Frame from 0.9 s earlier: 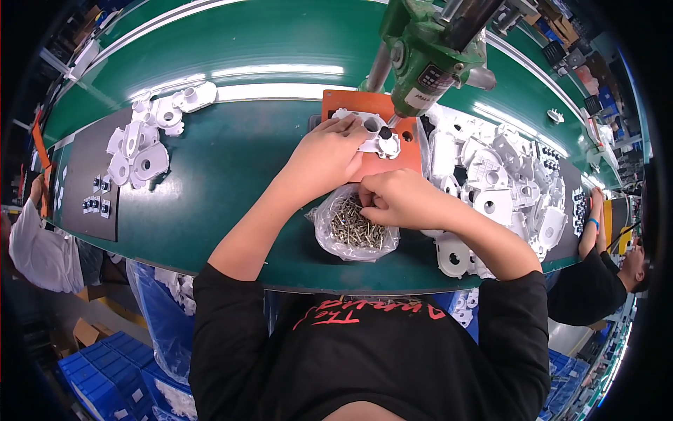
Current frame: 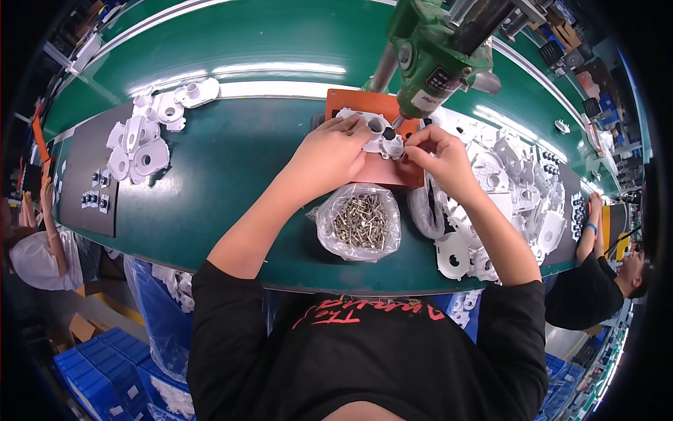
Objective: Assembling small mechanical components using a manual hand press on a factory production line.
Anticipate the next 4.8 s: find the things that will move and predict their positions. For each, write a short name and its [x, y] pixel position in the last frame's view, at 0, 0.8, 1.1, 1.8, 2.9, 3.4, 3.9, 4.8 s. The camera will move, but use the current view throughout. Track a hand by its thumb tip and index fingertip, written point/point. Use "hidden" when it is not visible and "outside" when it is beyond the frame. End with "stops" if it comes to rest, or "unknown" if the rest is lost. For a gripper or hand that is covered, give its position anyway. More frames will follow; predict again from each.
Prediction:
white plastic housing with tube socket: [377, 135] [377, 135] [377, 135] [377, 135] [377, 135] [377, 135] [381, 137] [377, 29]
metal press lever with red knob: hidden hidden hidden [475, 45] [487, 34] [495, 151] [507, 40] [495, 40]
left hand: [360, 149]/[367, 129] [361, 149]/[367, 128] [361, 150]/[367, 128] [357, 152]/[363, 133] [363, 151]/[365, 133] [349, 154]/[349, 133] [359, 137]/[358, 112] [208, 110]/[184, 94]
right hand: [406, 151]/[408, 148] [395, 126]/[396, 121] [395, 131]/[396, 125] [415, 163]/[409, 142] outside [479, 303]/[512, 275] outside [491, 212]/[494, 189]

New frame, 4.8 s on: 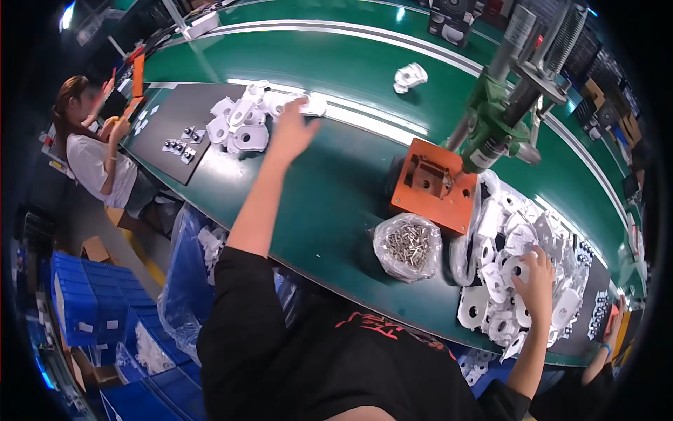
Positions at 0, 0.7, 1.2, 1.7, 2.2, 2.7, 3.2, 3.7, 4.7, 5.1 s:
white plastic housing with tube socket: [250, 138] [313, 144] [420, 275] [422, 281] [428, 288] [475, 263] [473, 200] [443, 175] [443, 182] [443, 182]
white plastic cover plate: [516, 270] [544, 272] [442, 283] [438, 268] [455, 277] [488, 264] [466, 216] hidden hidden hidden
left hand: [317, 120]/[301, 99] [310, 145]/[302, 141] [438, 218]/[457, 235] [438, 213]/[452, 243] [461, 224]/[470, 248] [460, 225]/[478, 239] [455, 228]/[446, 209] [413, 174]/[419, 168] [422, 192]/[422, 185] [427, 196]/[426, 188]
right hand: [519, 281]/[526, 259] [545, 279]/[549, 272] [423, 304]/[461, 279] [411, 298]/[450, 263] [440, 299]/[470, 266] [495, 283]/[504, 241] [446, 262]/[484, 225] [407, 244]/[408, 237] [478, 223]/[479, 215] [480, 192]/[476, 188]

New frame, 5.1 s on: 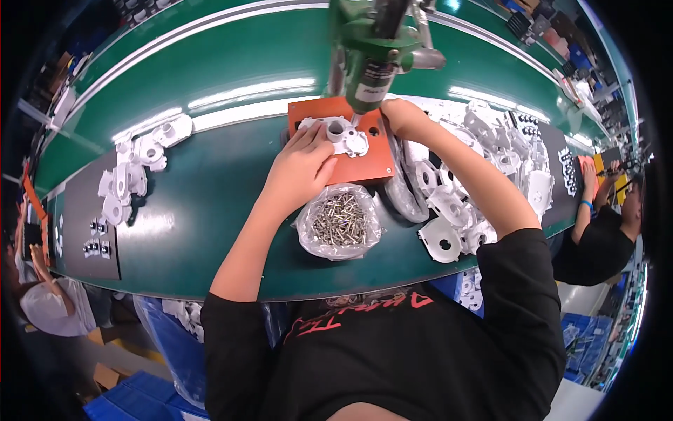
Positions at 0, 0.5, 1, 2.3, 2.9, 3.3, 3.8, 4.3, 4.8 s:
metal press lever with red knob: [423, 25] [423, 25] hidden hidden hidden hidden hidden [449, 132] [428, 24]
small black plastic gear: hidden [393, 104] [350, 131] [342, 133] [342, 133] [342, 133] [342, 133] [342, 133] [359, 130]
left hand: [332, 157]/[326, 150] [334, 158]/[328, 149] [332, 159]/[326, 150] [333, 158]/[327, 148] [333, 159]/[327, 148] [334, 159]/[329, 148] [337, 156]/[330, 147] [320, 159]/[314, 150] [325, 141]/[321, 113]
right hand: [389, 118]/[383, 116] [399, 99]/[394, 102] [359, 132]/[359, 126] [345, 225]/[339, 218] [367, 126]/[367, 128] [359, 132]/[357, 123] outside [452, 272]/[471, 248] outside

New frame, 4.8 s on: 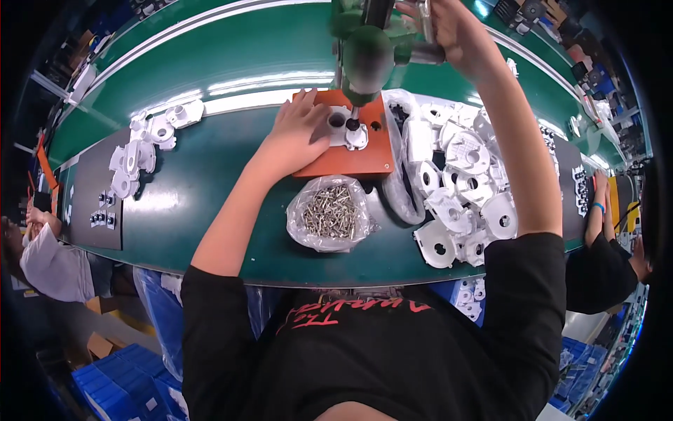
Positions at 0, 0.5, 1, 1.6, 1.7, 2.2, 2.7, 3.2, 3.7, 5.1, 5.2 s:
white plastic housing with tube socket: [342, 127] [262, 74] [263, 10] stops
white plastic housing with tube socket: [185, 114] [185, 114] [191, 125] [306, 115] [320, 112] [355, 94] [336, 160] [340, 134] [341, 129] stops
white plastic cover plate: hidden [463, 160] [460, 142] [364, 126] [371, 127] [390, 116] [385, 169] [346, 151] hidden hidden hidden
left hand: [325, 135]/[324, 106] [272, 69]/[254, 60] [183, 111]/[180, 108] [342, 110]/[348, 78] [344, 113]/[350, 82] [356, 136]/[365, 139] [333, 123]/[372, 138] [327, 152]/[321, 142] [324, 145]/[326, 137] [341, 147]/[336, 140] [340, 147]/[336, 140]
right hand: outside [466, 180]/[465, 146] [461, 164]/[461, 118] [363, 168]/[360, 94] [369, 166]/[366, 89] [380, 152]/[401, 73] [375, 208]/[398, 108] [380, 224]/[398, 126] [391, 198]/[389, 189] [411, 104]/[413, 104] [411, 102]/[412, 102]

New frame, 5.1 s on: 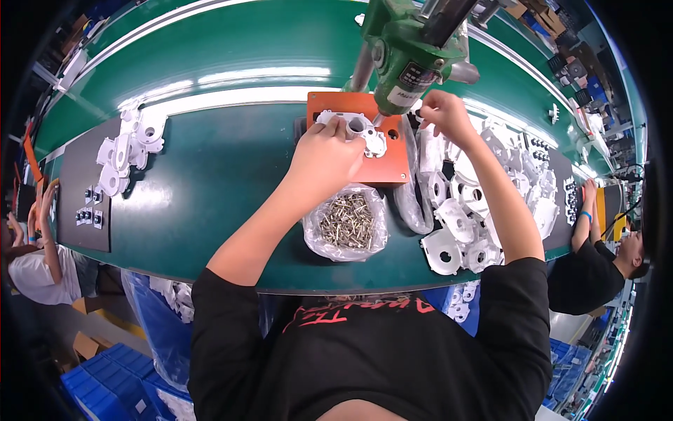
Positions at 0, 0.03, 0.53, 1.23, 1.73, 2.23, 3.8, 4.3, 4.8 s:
white plastic housing with tube socket: [360, 133] [360, 133] [360, 133] [360, 133] [360, 133] [360, 133] [360, 133] [361, 133] [285, 45]
metal press lever with red knob: hidden hidden hidden hidden hidden hidden [477, 144] [442, 29] [461, 39]
small black plastic gear: [420, 114] [420, 113] [370, 131] [368, 131] [368, 131] [368, 131] [368, 131] [369, 131] hidden
left hand: [353, 150]/[348, 143] [353, 150]/[348, 143] [352, 152]/[348, 144] [352, 150]/[349, 141] [352, 150]/[348, 143] [354, 151]/[346, 146] [349, 155]/[340, 148] [350, 137]/[343, 109] [277, 73]/[256, 56]
right hand: [422, 110]/[423, 110] [422, 108]/[423, 108] [375, 132]/[376, 125] [366, 216]/[360, 203] [375, 167]/[374, 163] [377, 129]/[380, 127] [427, 235]/[454, 209] [500, 14]/[466, 18] [503, 142]/[504, 139]

